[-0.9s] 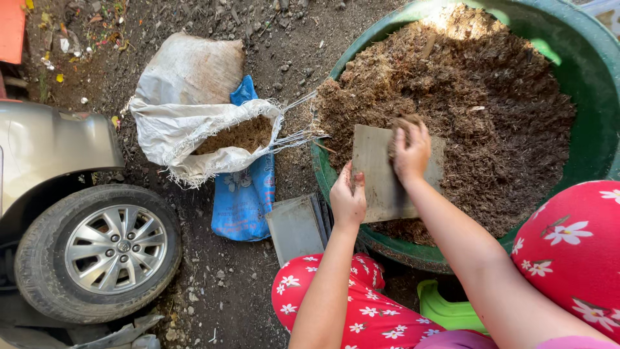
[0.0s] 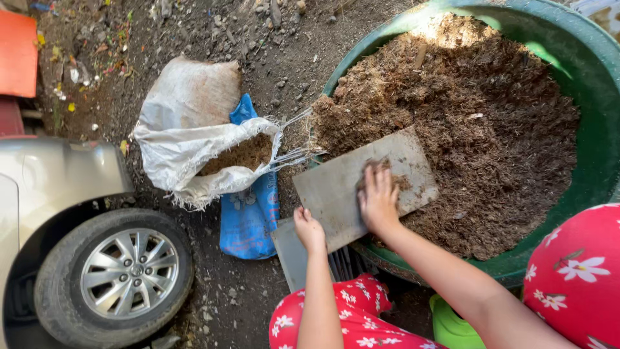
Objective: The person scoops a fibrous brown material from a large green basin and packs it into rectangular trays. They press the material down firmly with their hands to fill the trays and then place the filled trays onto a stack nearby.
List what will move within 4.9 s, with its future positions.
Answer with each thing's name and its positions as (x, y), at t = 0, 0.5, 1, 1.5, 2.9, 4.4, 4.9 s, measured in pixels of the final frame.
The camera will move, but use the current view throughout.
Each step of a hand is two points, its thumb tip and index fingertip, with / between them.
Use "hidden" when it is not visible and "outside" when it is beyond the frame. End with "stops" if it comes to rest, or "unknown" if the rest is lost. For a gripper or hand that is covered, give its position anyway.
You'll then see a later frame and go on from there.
grey rectangular tray: (364, 188) (364, 200) (375, 190) (376, 185) (400, 147) (389, 192) (386, 198)
handful of brown fibrous material: (380, 176) (377, 188) (374, 201) (371, 213) hidden (377, 186) (382, 184)
left hand: (304, 207)/(301, 204) (315, 220)/(314, 218) (320, 210)/(319, 208) (323, 204)/(318, 200) (350, 159)/(355, 143) (345, 193)/(338, 190) (337, 195)/(340, 191)
right hand: (357, 191)/(366, 166) (394, 142)/(399, 127) (437, 178)/(445, 158) (370, 201)/(371, 180) (446, 239)/(459, 203) (370, 193)/(369, 176) (445, 192)/(447, 176)

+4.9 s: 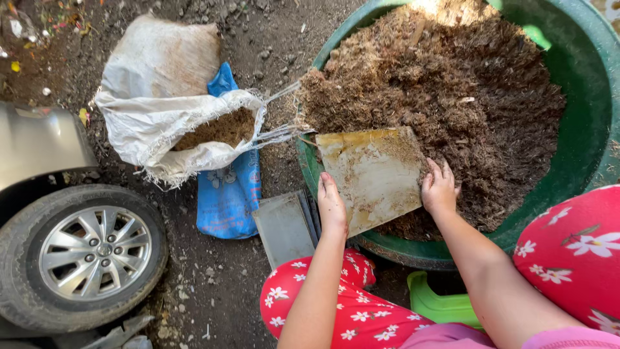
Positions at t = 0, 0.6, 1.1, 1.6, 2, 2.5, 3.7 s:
grey rectangular tray: (372, 178) (377, 148) (371, 166) (376, 162) (379, 156) (384, 148) (392, 168)
left hand: (323, 174)/(325, 170) (335, 132)/(334, 128) (324, 152)/(324, 150) (327, 146)/(331, 140) (331, 138)/(333, 125) (336, 133)/(337, 118) (361, 162)/(358, 149)
right hand: (427, 173)/(430, 158) (371, 163)/(377, 142) (411, 134)/(415, 114) (446, 164)/(472, 129) (441, 182)/(458, 161) (355, 142)/(359, 118) (428, 45)/(437, 7)

